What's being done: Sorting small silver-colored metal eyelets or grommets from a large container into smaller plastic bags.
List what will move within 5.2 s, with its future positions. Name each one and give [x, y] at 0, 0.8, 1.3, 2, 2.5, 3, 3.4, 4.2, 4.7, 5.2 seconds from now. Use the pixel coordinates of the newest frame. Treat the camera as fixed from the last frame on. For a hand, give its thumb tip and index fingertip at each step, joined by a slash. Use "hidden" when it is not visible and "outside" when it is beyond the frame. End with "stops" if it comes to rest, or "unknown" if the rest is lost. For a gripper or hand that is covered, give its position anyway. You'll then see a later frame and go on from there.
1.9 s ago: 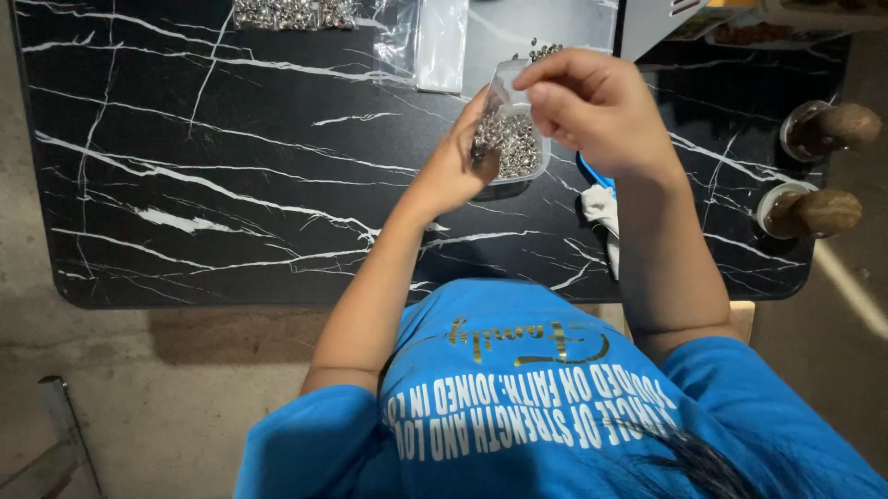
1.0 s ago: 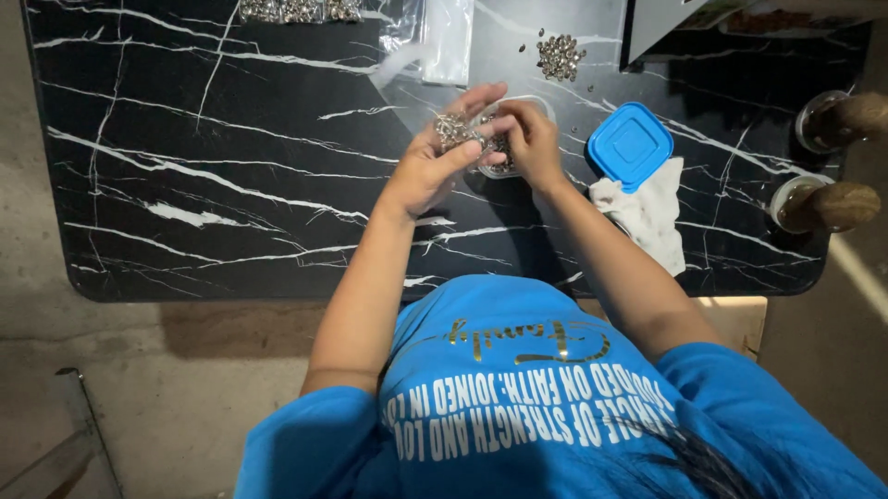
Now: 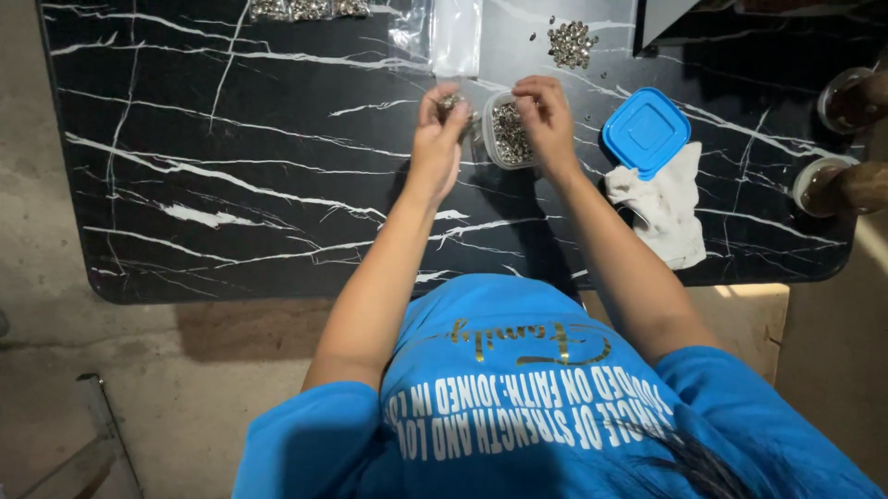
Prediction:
small clear bag filled with silver eyelets: [452, 108] [498, 102] [486, 113] [479, 105] [505, 92] [524, 98] [521, 109] [374, 95] [232, 14] outside
left hand: [462, 108]/[454, 89] [503, 119]/[501, 98] [475, 101]/[485, 97] [466, 100]/[469, 85] [504, 111]/[493, 77] [514, 110]/[516, 96] [530, 110]/[529, 100] [397, 99]/[395, 100] [245, 15]/[223, 3] [318, 45]/[296, 1]
right hand: [524, 97]/[520, 92] [516, 111]/[517, 100] [511, 97]/[511, 95] [497, 113]/[495, 88] [522, 107]/[524, 84] [540, 107]/[547, 68] [543, 112]/[547, 115] [506, 103]/[502, 94] [557, 123]/[553, 117] [539, 118]/[538, 112]

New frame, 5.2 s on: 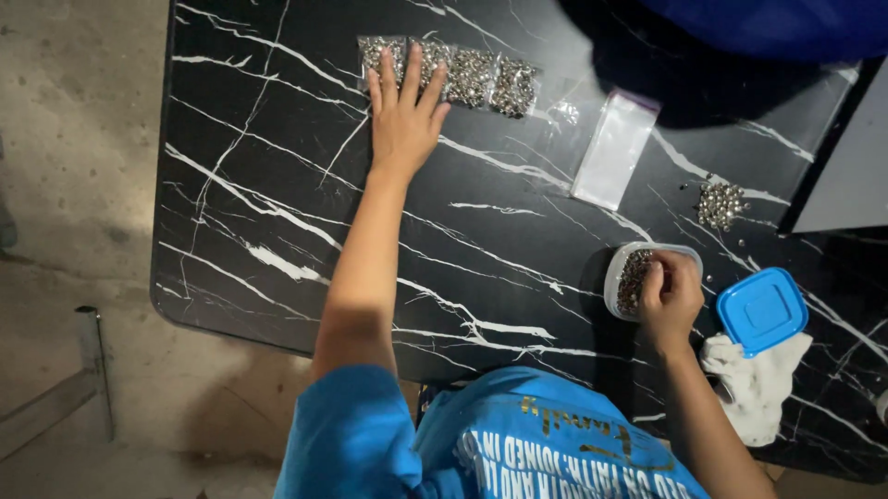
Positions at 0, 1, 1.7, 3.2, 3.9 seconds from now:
small clear plastic bag: hidden hidden hidden [552, 127] [568, 188]
left hand: [450, 109]/[446, 67] [715, 344]/[719, 296] [633, 300]/[650, 268] [534, 111]/[520, 111] [543, 219]/[542, 201]
right hand: [658, 264]/[659, 257] [677, 265]/[672, 261] [702, 237]/[691, 230] [552, 162]/[575, 134] [601, 191]/[591, 184]

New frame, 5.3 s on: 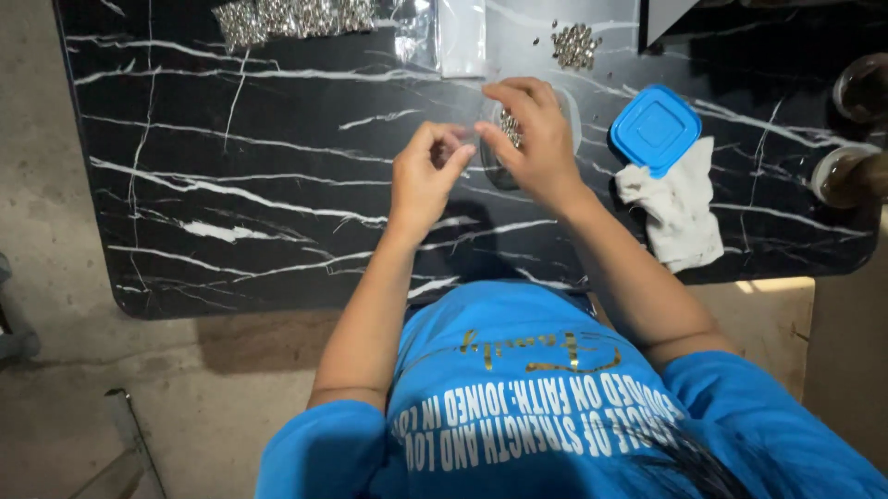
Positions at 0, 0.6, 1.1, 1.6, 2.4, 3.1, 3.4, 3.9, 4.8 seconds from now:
small clear plastic bag: [469, 132] [467, 148] [470, 156] [469, 165] [461, 138] [459, 136] [459, 136] stops
handful of silver eyelets: hidden hidden hidden hidden hidden hidden [533, 130] [560, 113] [567, 126]
left hand: [472, 150]/[455, 150] [477, 164]/[473, 135] [471, 181]/[476, 127] [478, 186]/[483, 134] [466, 167]/[453, 144] [469, 164]/[457, 142] stops
right hand: [480, 128]/[489, 93] [478, 142]/[488, 129] [478, 176]/[475, 159] [485, 179]/[471, 161] [567, 90]/[565, 89] [512, 146]/[517, 131] [523, 123]/[529, 119] [570, 77]/[549, 91] [555, 106]/[542, 95]

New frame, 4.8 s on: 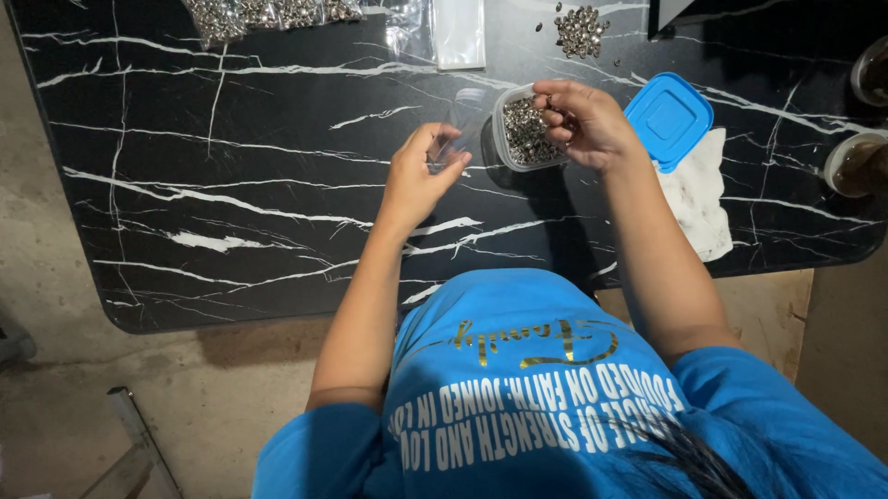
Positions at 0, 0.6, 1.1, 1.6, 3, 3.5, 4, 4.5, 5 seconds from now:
handful of silver eyelets: [563, 119] [562, 115] [566, 118] hidden hidden [547, 104] [542, 118] [537, 131] hidden
left hand: [467, 159]/[454, 136] [470, 157]/[456, 135] [470, 155]/[457, 132] [464, 160]/[457, 130] [480, 157]/[474, 128] stops
right hand: [551, 99]/[537, 87] [556, 86]/[541, 86] [549, 87]/[541, 83] [499, 115]/[490, 110] [501, 110]/[478, 97] [554, 79]/[520, 86] [530, 92]/[524, 99] [515, 89]/[491, 78] [544, 77]/[537, 84]

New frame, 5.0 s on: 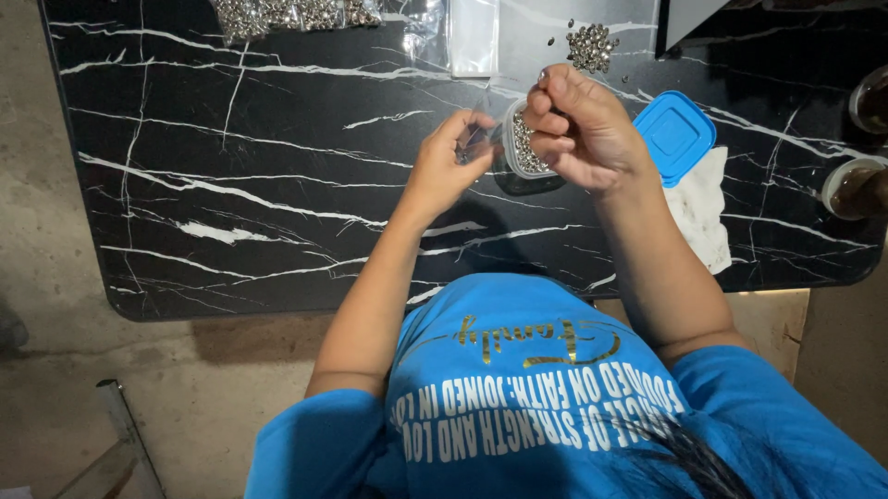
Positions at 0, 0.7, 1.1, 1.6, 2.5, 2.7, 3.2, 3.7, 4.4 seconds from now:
small clear plastic bag: [481, 128] [423, 114] [419, 117] [426, 121] [453, 121] [463, 124] [478, 133] stops
crinkled clear plastic wrapper: [426, 33] [426, 33] [426, 33] [443, 39] [438, 45] stops
handful of silver eyelets: hidden hidden hidden hidden [587, 108] [582, 111] [569, 118] [554, 126] [549, 125]
left hand: [494, 153]/[488, 127] [451, 135]/[438, 114] [445, 143]/[431, 122] [449, 147]/[435, 126] [475, 147]/[462, 124] [481, 150]/[468, 125] [495, 158]/[485, 132] [489, 155]/[484, 132] [496, 157]/[485, 132]
right hand: [562, 82]/[555, 88] [505, 59]/[505, 65] [464, 91]/[475, 75] [524, 73]/[528, 62] [585, 83]/[560, 73] [564, 95]/[539, 95] [504, 116]/[510, 106] [542, 104]/[512, 87] [531, 92]/[510, 91]

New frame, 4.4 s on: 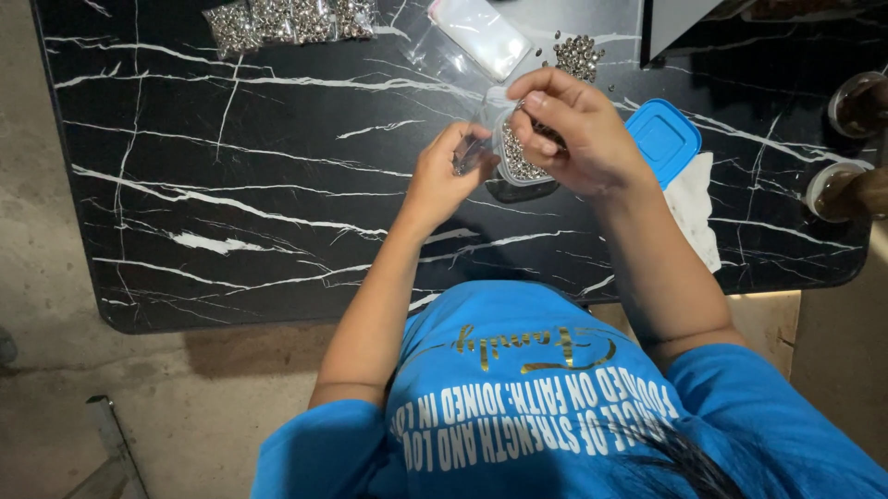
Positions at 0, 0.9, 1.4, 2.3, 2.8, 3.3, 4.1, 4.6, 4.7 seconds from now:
handful of silver eyelets: [549, 130] [560, 107] [571, 108] [563, 120] [557, 119] [551, 118] [552, 124] [552, 127] [558, 122]
right hand: [532, 98]/[511, 97] [572, 82]/[539, 63] [572, 79]/[560, 80] [558, 101]/[526, 90] [546, 104]/[525, 101] [514, 121]/[513, 112] [535, 102]/[529, 96] [540, 91]/[511, 85] [552, 99]/[523, 81]

